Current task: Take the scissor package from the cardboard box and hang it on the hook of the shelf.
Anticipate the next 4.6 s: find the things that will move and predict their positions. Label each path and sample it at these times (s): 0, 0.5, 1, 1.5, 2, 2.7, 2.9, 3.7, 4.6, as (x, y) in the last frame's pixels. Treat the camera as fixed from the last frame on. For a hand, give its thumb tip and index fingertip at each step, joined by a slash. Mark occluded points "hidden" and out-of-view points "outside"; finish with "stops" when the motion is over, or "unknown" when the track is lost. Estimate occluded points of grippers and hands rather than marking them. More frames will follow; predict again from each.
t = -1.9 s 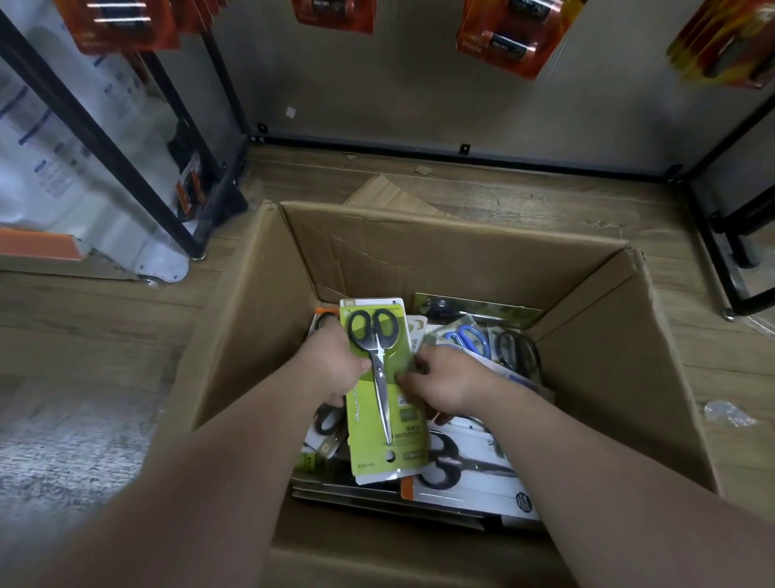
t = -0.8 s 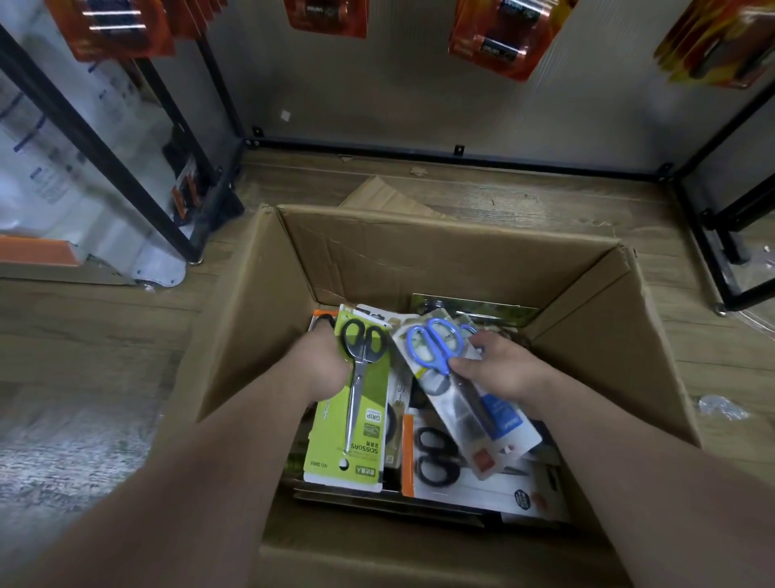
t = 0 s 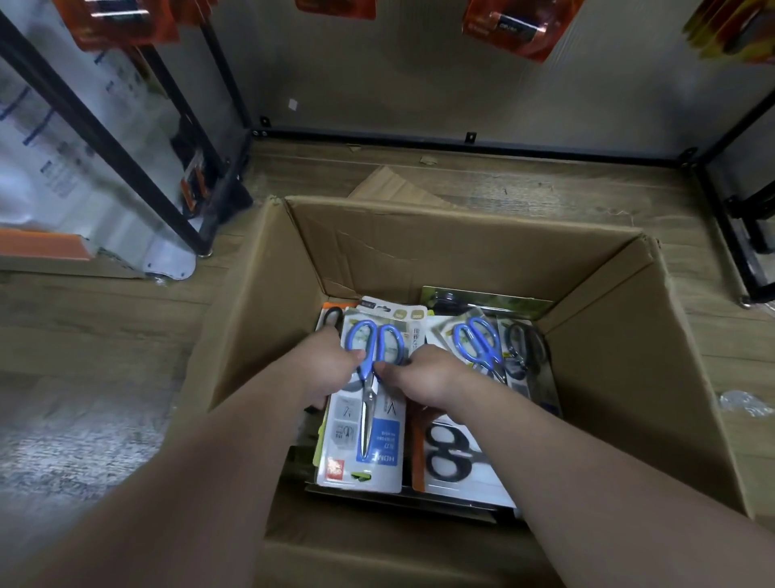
blue-handled scissors package: (367, 402) (367, 394) (413, 368) (438, 328) (507, 228) hidden hidden hidden hidden
green scissors package: (322, 434) (319, 445) (368, 407) (383, 383) hidden hidden hidden hidden hidden
left hand: (362, 346)/(354, 343) (357, 336)/(355, 335) (394, 315)/(403, 322) (410, 262)/(404, 275) (436, 140)/(417, 194) unknown
right hand: (372, 359)/(390, 381) (377, 347)/(402, 349) (413, 319)/(428, 326) (442, 270)/(452, 283) (502, 158)/(495, 185) unknown

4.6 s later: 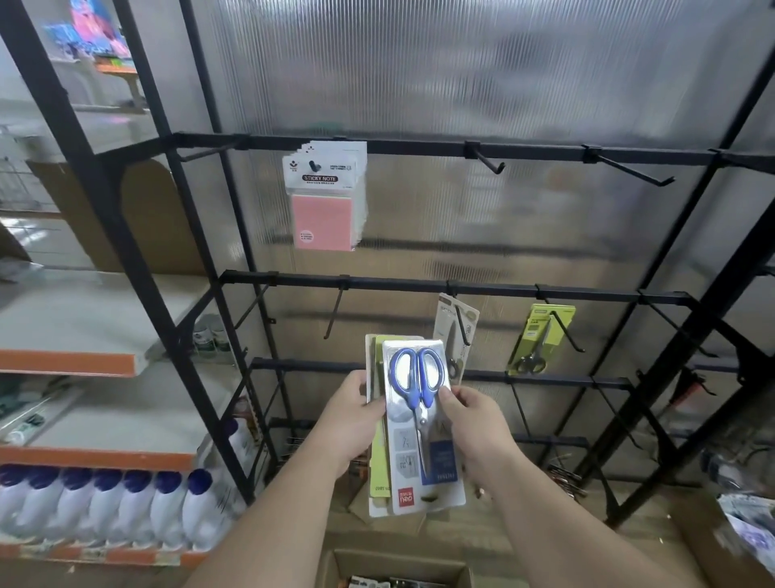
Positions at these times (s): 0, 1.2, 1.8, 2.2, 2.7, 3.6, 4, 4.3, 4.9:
blue-handled scissors package: (421, 427) (421, 437) (420, 435) (424, 440) (427, 444) (441, 488) (420, 471) (407, 454) (387, 407)
green scissors package: (380, 436) (398, 422) (396, 421) (401, 426) (402, 428) hidden hidden hidden hidden
white package of black scissors: (372, 400) (384, 397) (382, 394) (387, 397) (385, 394) hidden hidden hidden (376, 374)
left hand: (396, 390)/(391, 380) (409, 423)/(405, 392) (407, 424)/(406, 395) (412, 435)/(406, 400) (419, 410)/(392, 372) (402, 455)/(410, 424) (389, 452)/(397, 430) (375, 448)/(377, 425) (366, 443)/(349, 420)
right hand: (441, 387)/(432, 399) (432, 415)/(430, 399) (432, 413)/(432, 394) (438, 422)/(430, 411) (439, 419)/(430, 413) (434, 448)/(417, 434) (420, 447)/(408, 427) (439, 443)/(440, 428) (402, 399)/(397, 405)

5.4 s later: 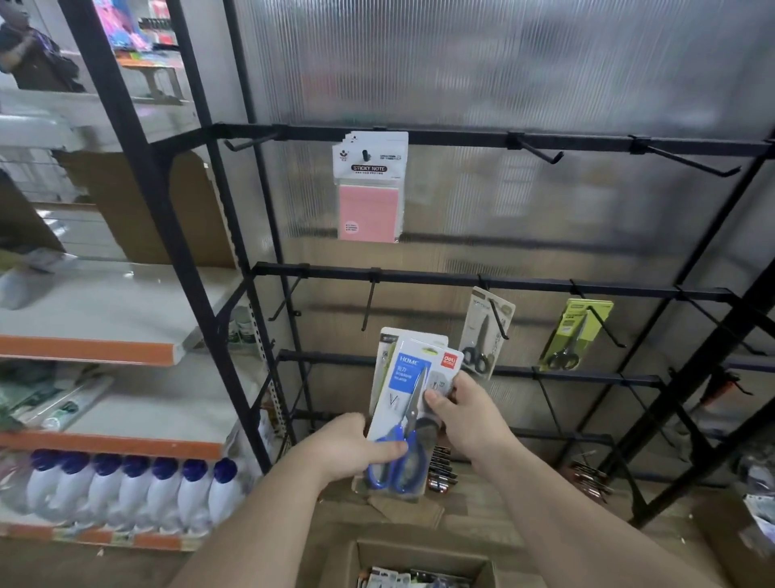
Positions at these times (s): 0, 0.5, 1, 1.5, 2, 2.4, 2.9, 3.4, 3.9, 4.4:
blue-handled scissors package: (411, 416) (401, 418) (392, 420) (424, 402) (416, 402) (357, 392) (349, 376) (356, 378) (360, 374) (362, 350)
green scissors package: hidden (373, 382) (363, 385) (389, 378) (342, 410) (280, 413) (286, 400) (304, 397) stops
white package of black scissors: (385, 370) (367, 376) (357, 378) (374, 372) (330, 365) (270, 365) (275, 355) (292, 356) stops
left hand: (411, 446)/(397, 436) (385, 403)/(392, 397) (378, 408)/(387, 404) (394, 390)/(402, 391) (329, 389)/(338, 395) (268, 391)/(277, 397) (272, 377)/(274, 396) (289, 377)/(296, 384) (298, 373)/(300, 384) (290, 376)/(299, 379)
right hand: (427, 390)/(423, 384) (414, 386)/(411, 383) (411, 386)/(403, 385) (439, 369)/(431, 370) (428, 375)/(421, 379) (372, 366)/(366, 370) (367, 352)/(362, 357) (370, 355)/(365, 362) (375, 351)/(371, 357) (377, 330)/(374, 337)

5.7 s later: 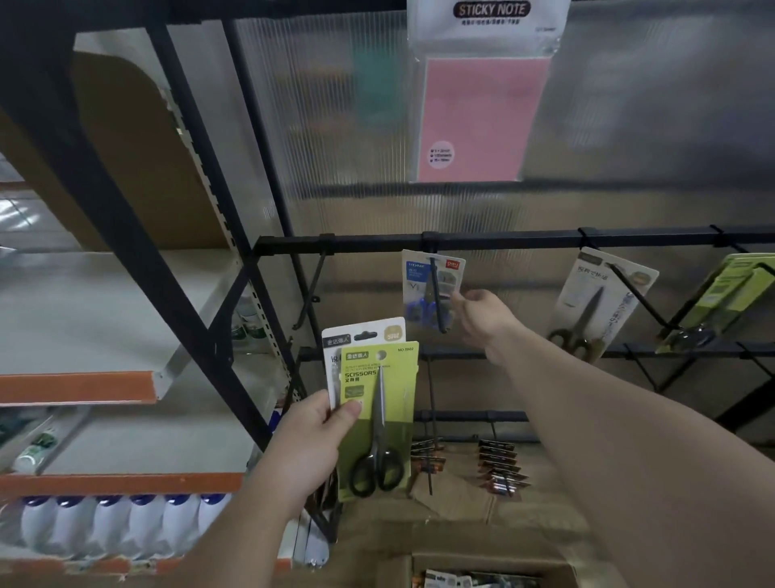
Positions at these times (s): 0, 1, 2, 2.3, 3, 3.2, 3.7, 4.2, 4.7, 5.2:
green scissors package: (377, 419) (484, 428) (767, 455) outside outside outside outside outside (741, 316) (732, 305)
white package of black scissors: (351, 358) (451, 347) (670, 427) (717, 425) outside outside (752, 389) (730, 378) (716, 385) (723, 402)
left hand: (357, 397)/(367, 392) (459, 390)/(472, 387) (658, 404)/(671, 404) (706, 402)/(719, 407) outside/(745, 399) (772, 378)/(750, 394) (742, 373)/(742, 377) (720, 364)/(718, 366) (705, 375)/(710, 372) (709, 392)/(718, 396)
right hand: (452, 290)/(462, 295) (506, 387)/(490, 398) outside/(769, 432) outside outside outside outside outside (753, 300)/(741, 314) (767, 326)/(755, 339)

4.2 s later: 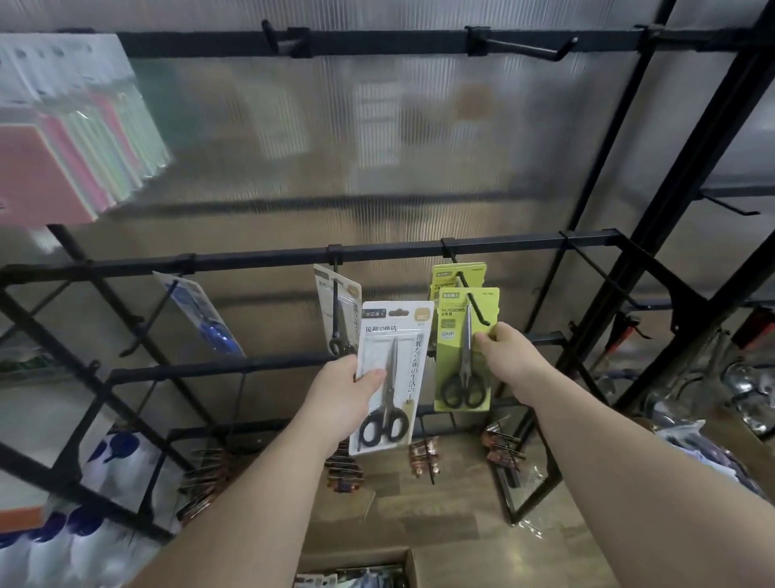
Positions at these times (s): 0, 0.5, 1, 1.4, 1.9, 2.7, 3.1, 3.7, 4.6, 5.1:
green scissors package: (465, 349) (456, 317) (453, 308) stops
white package of black scissors: (391, 376) (386, 382) (381, 397) (383, 412) (283, 438) (331, 420) (335, 405) (337, 392) (339, 338) (336, 322)
left hand: (379, 365)/(389, 365) (375, 375)/(387, 371) (370, 390)/(381, 392) (371, 399)/(384, 402) (268, 423)/(281, 427) (248, 410)/(243, 397) (219, 427)/(213, 414) (225, 415)/(222, 404) (231, 382)/(230, 359) (223, 394)/(221, 369)
right hand: (479, 329)/(480, 342) (462, 304)/(461, 315) (467, 325)/(476, 336) (421, 373)/(406, 414) (312, 408)/(298, 420) (347, 385)/(355, 406) (346, 375)/(355, 390) (345, 366)/(351, 381) (346, 320)/(351, 330) (346, 310)/(357, 323)

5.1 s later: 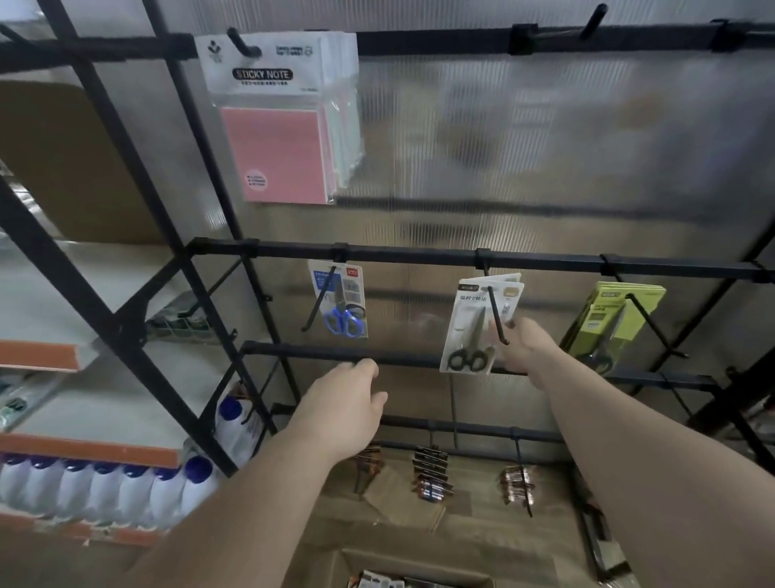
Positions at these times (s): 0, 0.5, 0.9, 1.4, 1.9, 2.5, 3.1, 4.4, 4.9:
left hand: (387, 382)/(379, 357) (382, 408)/(375, 380) (359, 428)/(356, 395) (337, 455)/(337, 426) (361, 496)/(356, 470) (386, 587)/(387, 574) outside outside outside
right hand: (491, 317)/(495, 332) (454, 398)/(464, 394) (439, 442)/(449, 418) (408, 488)/(432, 463) (405, 493)/(416, 468) (397, 580)/(396, 578) outside outside outside

